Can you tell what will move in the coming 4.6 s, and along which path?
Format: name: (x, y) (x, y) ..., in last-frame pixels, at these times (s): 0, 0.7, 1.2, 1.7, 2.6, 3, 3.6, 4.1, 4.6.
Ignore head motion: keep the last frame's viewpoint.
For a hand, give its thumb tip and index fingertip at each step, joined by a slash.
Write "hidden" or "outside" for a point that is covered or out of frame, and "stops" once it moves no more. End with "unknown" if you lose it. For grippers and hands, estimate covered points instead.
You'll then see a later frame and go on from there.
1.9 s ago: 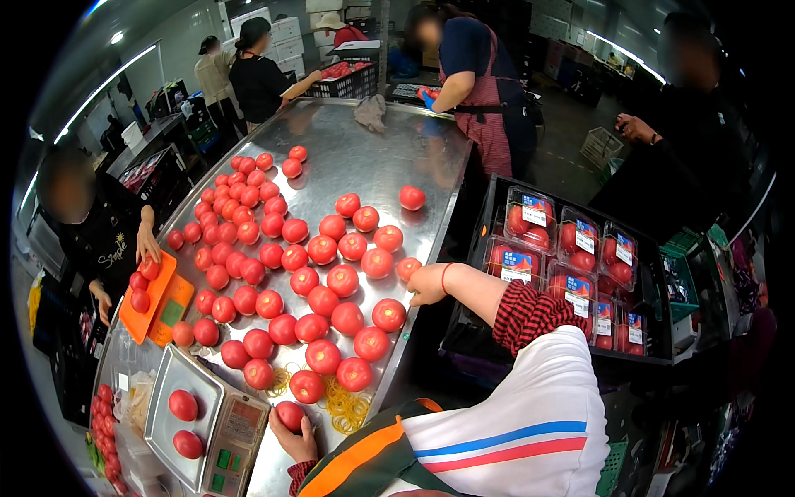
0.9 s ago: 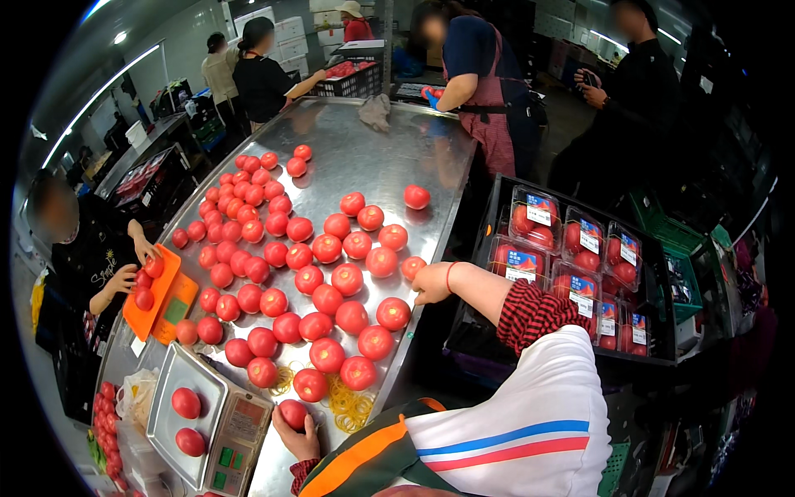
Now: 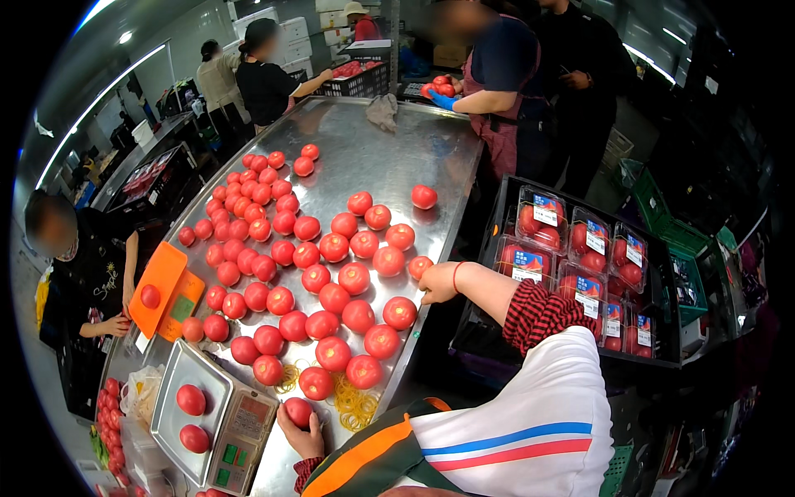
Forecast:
red tomato: hidden (297, 412) (298, 411) (299, 410) (299, 413) (300, 412) (286, 427) (302, 414) (301, 411)
red tomato: (399, 313) (399, 313) (399, 313) (399, 313) (371, 305) (342, 293) (206, 397) stops
right hand: (424, 303)/(430, 294) (425, 303)/(430, 295) (425, 304)/(430, 295) (426, 303)/(430, 294) (383, 317)/(369, 290) (341, 306)/(336, 275) (274, 419)/(249, 415) (317, 417)/(292, 410) (314, 415)/(291, 408)

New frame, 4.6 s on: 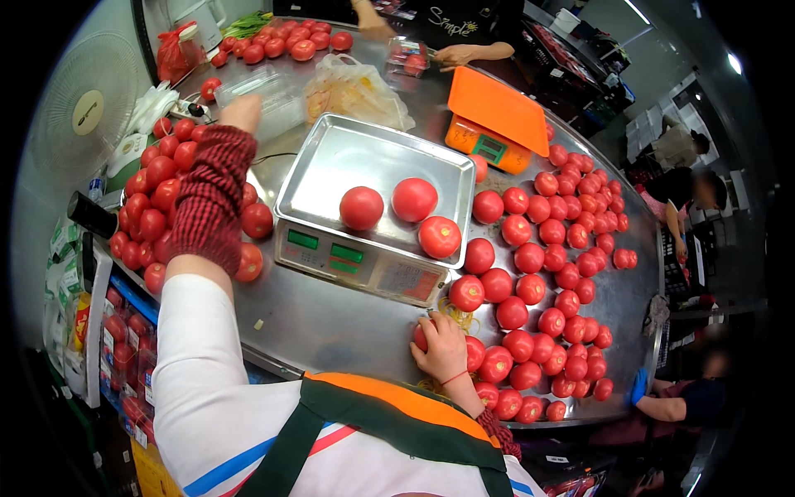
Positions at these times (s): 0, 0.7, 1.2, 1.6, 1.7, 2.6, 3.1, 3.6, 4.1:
red tomato: (414, 199) (414, 199) (402, 170) (523, 282) (542, 318) stops
red tomato: (360, 207) (360, 207) (360, 207) (360, 207) (360, 207) (350, 230) (349, 269) (349, 301) (350, 327)
red tomato: (439, 236) (439, 236) (439, 236) (439, 236) (439, 236) (439, 236) (439, 236) (386, 352) (364, 359)
red tomato: hidden hidden (571, 303) (571, 303) (578, 324) (461, 310) (402, 349) stops
clear plastic clamshell box: (255, 97) (339, 323) (339, 313) (350, 325) (349, 327) (389, 342) (389, 342) (389, 342) (381, 345)
left hand: (243, 106)/(244, 106) (321, 384)/(332, 367) (296, 282)/(293, 262) (307, 292)/(313, 285) (310, 297)/(315, 293) (344, 231)/(357, 204) (363, 356)/(393, 345) (366, 345)/(387, 331) (321, 266)/(329, 253)
right hand: (417, 344)/(422, 321) (428, 302)/(436, 291) (397, 190)/(411, 161) (517, 288)/(537, 274) (565, 324)/(577, 324) (488, 302)/(463, 290) (408, 318)/(418, 290) (383, 361)/(390, 327) (399, 375)/(414, 348)

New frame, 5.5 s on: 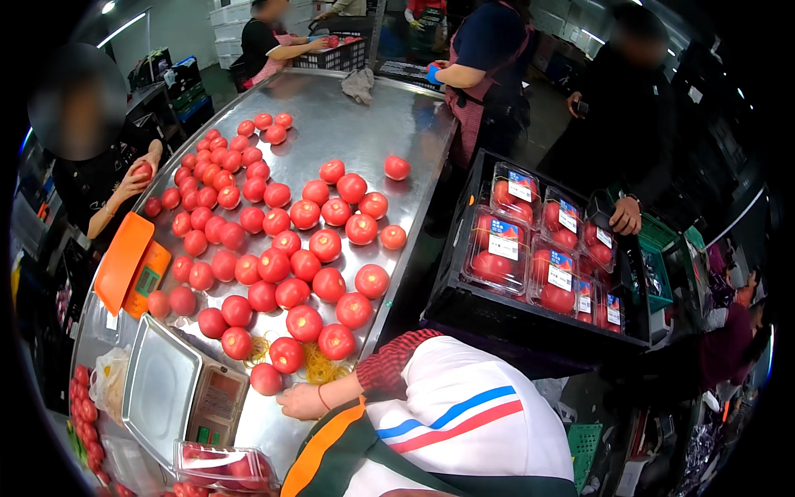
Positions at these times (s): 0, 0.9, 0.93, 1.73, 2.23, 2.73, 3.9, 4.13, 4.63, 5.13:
red tomato: (266, 379) (266, 379) (266, 379) (266, 379) (266, 379) (266, 379) (266, 379) (263, 380) (256, 382) (169, 427)
clear plastic clamshell box: (224, 468) (244, 453) (244, 454) (272, 419) (356, 322) (608, 289) hidden hidden hidden hidden
red tomato: hidden hidden hidden hidden hidden hidden (336, 192) (250, 384) (175, 394) (170, 394)
left hand: (236, 443)/(221, 435) (227, 441)/(223, 427) (227, 441)/(223, 427) (226, 419)/(232, 402) (293, 388)/(278, 327) (334, 391)/(338, 371) (261, 414)/(256, 399) (241, 383)/(234, 364) (187, 386)/(159, 373) (179, 422)/(148, 420)
right hand: (297, 416)/(295, 412) (301, 397)/(300, 395) (300, 398)/(299, 395) (197, 410)/(185, 410) (372, 332)/(338, 303) (619, 289)/(617, 281) (327, 194)/(335, 181) (255, 379)/(236, 364) (260, 391)/(245, 370) (264, 301)/(258, 300)

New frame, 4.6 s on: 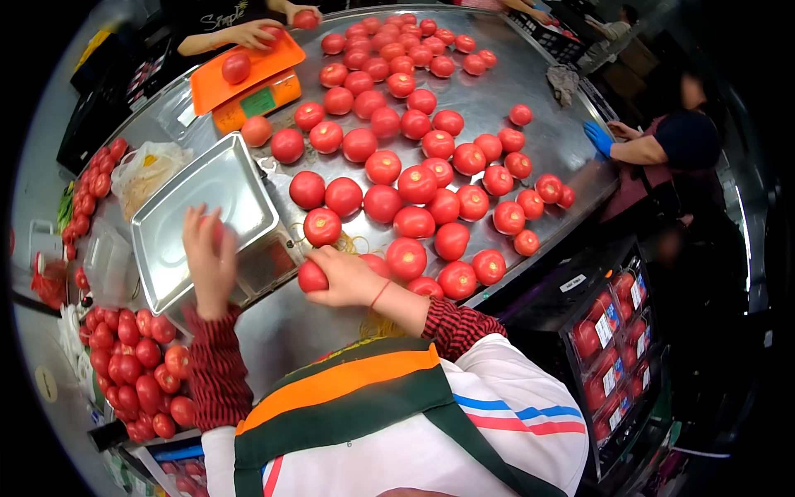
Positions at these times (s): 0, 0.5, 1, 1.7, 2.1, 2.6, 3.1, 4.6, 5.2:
red tomato: (313, 276) (182, 264) (192, 253) (206, 238) stops
red tomato: (217, 236) (211, 233) (211, 233) (211, 233) (211, 233) (211, 233) (211, 233) (306, 325) (299, 320)
red tomato: (437, 173) (437, 173) (441, 169) (424, 140) (265, 203) (273, 195) (263, 196) (285, 343) hidden
clear plastic clamshell box: hidden hidden hidden (104, 266) (108, 259) (83, 273) (270, 325) (281, 320) (281, 320)
left hand: (238, 236)/(215, 206) (198, 264)/(164, 242) (203, 256)/(183, 227) (122, 282)/(102, 279) (122, 279)/(123, 286) (88, 286)/(85, 286) (303, 375)/(296, 359) (292, 352)/(283, 320) (294, 345)/(293, 317)
right hand: (311, 288)/(310, 257) (390, 213)/(384, 207) (426, 162)/(447, 166) (422, 133)/(421, 114) (249, 216)/(247, 176) (379, 201)/(373, 192) (267, 221)/(252, 186) (315, 339)/(297, 309) (206, 259)/(204, 216)

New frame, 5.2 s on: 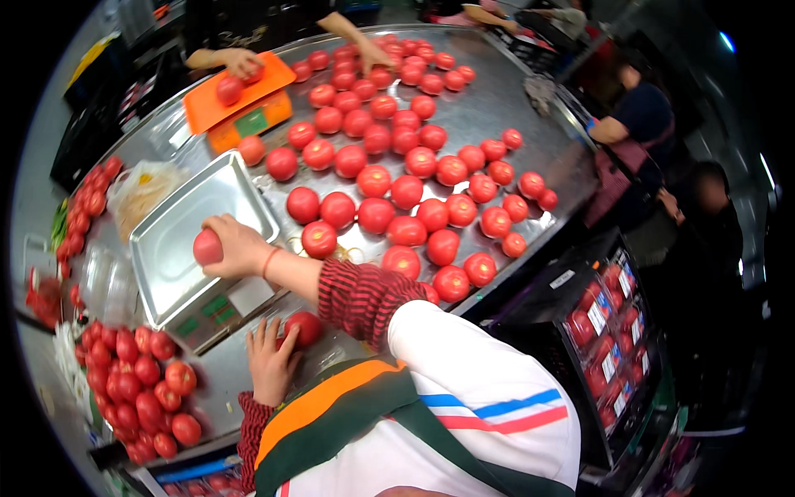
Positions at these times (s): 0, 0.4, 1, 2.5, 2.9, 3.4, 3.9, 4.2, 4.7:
red tomato: (210, 246) (366, 243) (354, 237) stops
red tomato: (302, 329) (302, 329) (302, 329) (302, 329) (302, 329) (302, 329) (299, 353) (298, 366) (305, 367)
red tomato: (547, 199) (547, 199) (549, 200) (305, 330) (305, 330) (303, 333) (289, 347) (161, 365) hidden
left hand: (297, 356)/(296, 327) (289, 355)/(288, 329) (281, 357)/(279, 330) (243, 339)/(232, 323) (250, 333)/(226, 315) (309, 351)/(281, 320) (307, 359)/(269, 322) (160, 363)/(134, 355) (310, 372)/(299, 349)
right hand: (210, 270)/(208, 228) (366, 249)/(366, 227) (547, 199)/(562, 191) (333, 342)/(320, 323) (342, 342)/(330, 311) (316, 342)/(295, 323) (310, 361)/(289, 321) (308, 376)/(292, 358) (320, 315)/(314, 302)

